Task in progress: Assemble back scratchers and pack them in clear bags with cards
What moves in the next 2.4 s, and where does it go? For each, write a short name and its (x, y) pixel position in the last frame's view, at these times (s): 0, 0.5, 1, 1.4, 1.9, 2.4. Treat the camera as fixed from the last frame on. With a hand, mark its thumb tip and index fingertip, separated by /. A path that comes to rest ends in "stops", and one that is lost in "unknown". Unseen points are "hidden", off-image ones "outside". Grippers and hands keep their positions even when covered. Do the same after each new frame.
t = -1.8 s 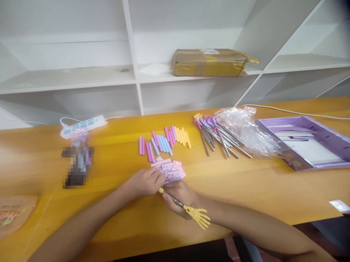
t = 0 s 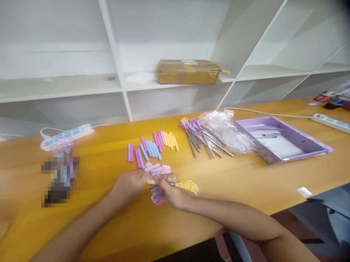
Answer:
yellow claw back scratcher: (177, 185) (176, 183) (180, 183) (171, 173) (175, 182) (175, 193)
yellow handle grip: (150, 182) (147, 181) hidden hidden hidden (153, 158)
left hand: (141, 177)/(143, 182) (138, 179)/(142, 183) (152, 184)/(152, 184) (151, 152)/(151, 151) (156, 143)/(153, 154) (155, 145)/(153, 156)
right hand: (153, 176)/(162, 189) (155, 175)/(164, 189) (154, 184)/(158, 191) (139, 167)/(165, 169) (142, 170)/(167, 175) (146, 177)/(170, 186)

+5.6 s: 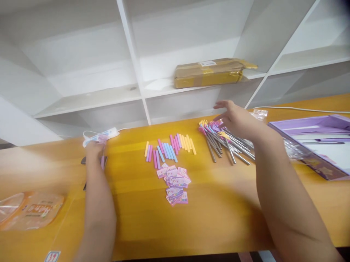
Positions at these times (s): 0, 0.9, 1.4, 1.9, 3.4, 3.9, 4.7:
purple claw back scratcher: hidden (157, 148) (148, 148) (143, 139) (124, 141) (94, 133) (118, 136)
purple handle grip: hidden hidden hidden hidden (129, 161) (108, 155) (123, 159)
clear plastic sleeve bag: hidden (118, 169) (161, 138) (159, 129) (138, 169) (140, 169) (254, 114)
pink printed card: hidden (179, 137) (185, 132) (177, 155) hidden hidden hidden
left hand: (107, 142)/(105, 144) (169, 149)/(177, 135) (160, 147)/(167, 141) (153, 139)/(155, 128) (125, 134)/(127, 131) (89, 125)/(88, 119) (117, 129)/(125, 124)
right hand: (224, 120)/(214, 107) (188, 134)/(179, 127) (191, 127)/(193, 133) (174, 161)/(178, 156) (167, 140)/(167, 135) (158, 159)/(156, 157) (270, 104)/(263, 106)

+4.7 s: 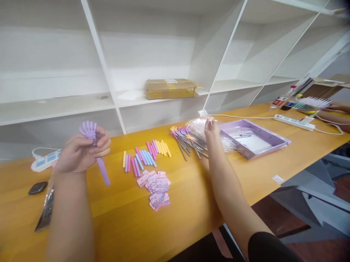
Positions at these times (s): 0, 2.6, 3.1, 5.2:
purple claw back scratcher: (96, 147) (149, 143) (150, 143) (192, 135)
purple handle grip: (103, 171) (140, 144) (139, 145) (127, 155)
left hand: (95, 140)/(104, 133) (139, 146)/(137, 144) (135, 144)/(139, 141) unknown

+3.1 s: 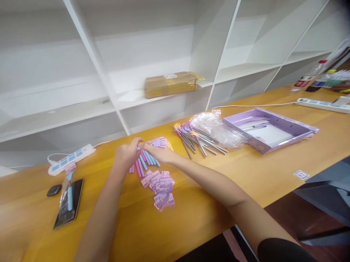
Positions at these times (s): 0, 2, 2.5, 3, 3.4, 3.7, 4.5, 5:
purple claw back scratcher: (149, 144) (196, 131) hidden hidden hidden hidden hidden hidden
purple handle grip: (138, 147) (127, 158) stops
blue claw back scratcher: (70, 186) hidden (76, 175) (129, 172) (140, 182) (138, 183) (129, 184) (121, 177)
blue handle grip: (70, 199) hidden hidden (120, 197) (127, 206) (124, 210) (117, 209) (114, 206)
clear plastic sleeve bag: (67, 195) hidden (75, 180) (127, 175) (140, 183) (137, 185) (128, 185) (120, 178)
pink printed card: (71, 167) hidden (81, 164) (143, 137) (154, 142) (152, 143) hidden (159, 166)
right hand: (137, 143)/(148, 152) (195, 128)/(198, 130) (193, 122)/(196, 125) (151, 137)/(156, 135) (155, 136)/(152, 137) (151, 144)/(150, 142) (160, 123)/(164, 129) (159, 171)/(162, 165)

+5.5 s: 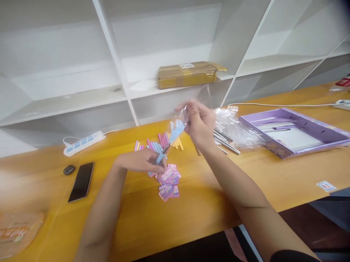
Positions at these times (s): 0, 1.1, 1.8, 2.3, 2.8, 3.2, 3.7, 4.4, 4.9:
blue claw back scratcher: (168, 146) (183, 151) (172, 137) (164, 147) (177, 179) (181, 191) (187, 204) (212, 123) (211, 133)
blue handle grip: (160, 158) (161, 154) (154, 143) (152, 150) (156, 172) (161, 193) (158, 209) (134, 151) (133, 154)
clear plastic sleeve bag: (181, 121) (230, 115) hidden hidden hidden hidden hidden hidden hidden
left hand: (166, 174)/(164, 178) (157, 154)/(146, 164) (154, 145)/(158, 148) (148, 150)/(150, 152) unknown
right hand: (178, 109)/(172, 123) (242, 114)/(238, 113) (152, 142)/(145, 142) (150, 144)/(159, 154) (161, 175)/(175, 183) (169, 190)/(182, 201) (179, 193)/(195, 207) (208, 126)/(217, 127) (198, 142)/(199, 140)

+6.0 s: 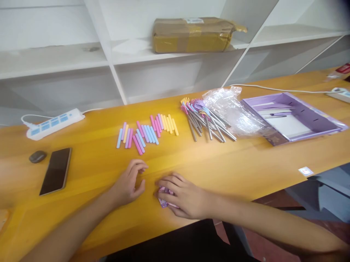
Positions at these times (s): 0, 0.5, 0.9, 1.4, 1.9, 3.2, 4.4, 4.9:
pile of pink printed cards: (166, 196) (183, 211) (206, 227) (153, 172) (149, 163) (147, 177) (143, 180) (141, 183)
left hand: (143, 179)/(148, 168) (144, 180)/(150, 172) (145, 179)/(151, 174) (149, 180)/(148, 160) (149, 166)/(151, 159) (154, 180)/(158, 168) (153, 181)/(153, 173) (148, 163)/(144, 185)
right hand: (169, 207)/(157, 196) (187, 215)/(173, 208) (201, 222)/(190, 219) (153, 178)/(149, 164) (153, 167)/(147, 162) (154, 175)/(145, 171) (149, 190)/(140, 169) (147, 201)/(143, 160)

